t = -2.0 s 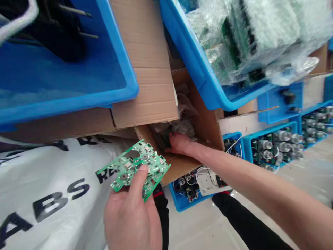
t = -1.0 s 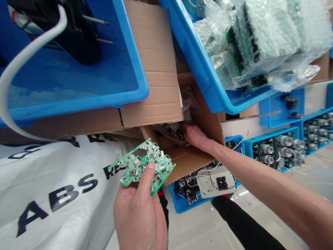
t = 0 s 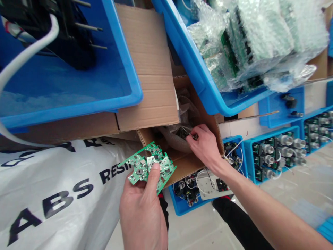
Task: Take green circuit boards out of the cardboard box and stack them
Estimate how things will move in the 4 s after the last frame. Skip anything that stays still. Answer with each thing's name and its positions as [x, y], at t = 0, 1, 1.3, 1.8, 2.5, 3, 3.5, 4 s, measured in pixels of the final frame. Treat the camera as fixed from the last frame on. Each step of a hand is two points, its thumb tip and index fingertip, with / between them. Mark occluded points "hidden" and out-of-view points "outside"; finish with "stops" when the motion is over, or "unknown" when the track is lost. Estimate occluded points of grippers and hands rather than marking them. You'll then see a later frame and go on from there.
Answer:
stack of light green circuit boards: [150, 167] [166, 141] hidden hidden hidden hidden hidden hidden
green circuit boards with red wires: [185, 133] [206, 155] [187, 160] [184, 164] [176, 157] [168, 154] [169, 154] [165, 150]
bubble wrap sheet: [178, 138] [194, 143] [183, 151] [181, 154] [180, 142] [179, 136] [179, 154] [179, 169]
left hand: [158, 162]/[146, 156] [182, 167]/[159, 151] [190, 171]/[188, 159] [182, 173]/[185, 162] [160, 166]/[154, 162] [160, 166]/[152, 164] [163, 168]/[158, 166] [160, 171]/[156, 173]
right hand: [193, 136]/[193, 137] [213, 165]/[214, 160] [201, 177]/[199, 170] [198, 177]/[195, 168] [194, 160]/[188, 139] [186, 147]/[185, 134] [195, 162]/[198, 167] [200, 180]/[200, 181]

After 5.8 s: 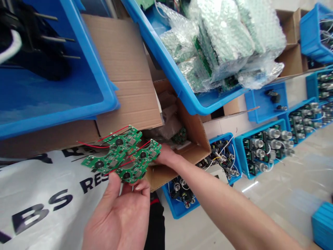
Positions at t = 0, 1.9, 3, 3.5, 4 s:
green circuit boards with red wires: [123, 154] [117, 153] [104, 153] stops
bubble wrap sheet: [168, 129] [168, 129] [168, 129] [159, 146] [161, 143]
left hand: [118, 174]/[120, 160] [110, 174]/[115, 161] [107, 177]/[113, 167] [100, 179]/[101, 170] [100, 177]/[101, 166]
right hand: [153, 157]/[152, 155] [174, 136]/[176, 138] [153, 158]/[157, 149] [171, 136]/[169, 138] [173, 134]/[173, 135]

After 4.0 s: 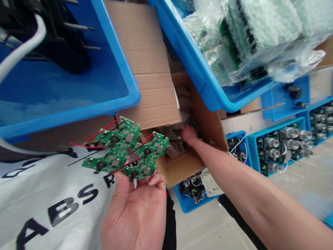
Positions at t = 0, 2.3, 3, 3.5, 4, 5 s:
green circuit boards with red wires: [126, 150] [126, 180] [125, 180] [126, 178] [126, 177] [117, 179]
bubble wrap sheet: [173, 139] [184, 109] [189, 115] [189, 115] [189, 117] [187, 124]
narrow green circuit board: hidden [166, 141] [166, 141] [166, 141] [166, 141] [172, 146]
left hand: [124, 173]/[123, 161] [132, 176]/[124, 165] [129, 174]/[112, 157] [128, 172]/[101, 154] [129, 173]/[125, 162] [118, 178]/[112, 170]
right hand: [184, 131]/[183, 131] [179, 111]/[190, 98] [174, 131]/[166, 124] [172, 130]/[170, 127] unknown

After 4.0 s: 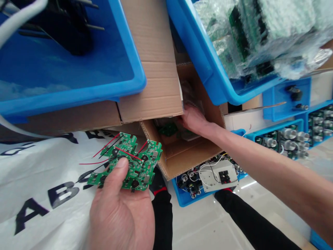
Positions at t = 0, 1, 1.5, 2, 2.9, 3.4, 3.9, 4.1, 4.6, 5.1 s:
green circuit boards with red wires: [128, 162] [119, 164] [119, 164] [121, 162] [122, 161] [117, 162] [119, 162] stops
bubble wrap sheet: [192, 109] [192, 113] [192, 113] [192, 113] [192, 99] [191, 111] stops
small green circuit board: [192, 119] [192, 119] [192, 119] [192, 119] [192, 119] [192, 124] [192, 129] [179, 134] [180, 135] [183, 134]
narrow green circuit board: [168, 129] [174, 139] [170, 144] stops
left hand: [131, 159]/[128, 148] [120, 163]/[114, 155] [117, 149]/[111, 132] [121, 157]/[115, 144] [123, 160]/[117, 150] [117, 159]/[109, 145] [119, 160]/[95, 140] [118, 161]/[105, 143] [118, 165]/[116, 154] [119, 162]/[115, 148]

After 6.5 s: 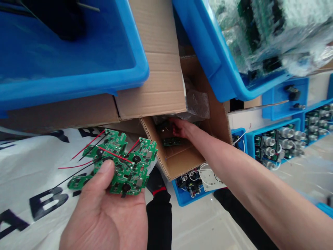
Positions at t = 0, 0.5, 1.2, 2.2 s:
left hand: [118, 162]/[114, 150] [119, 154]/[112, 135] [124, 162]/[119, 153] [110, 148]/[106, 125]

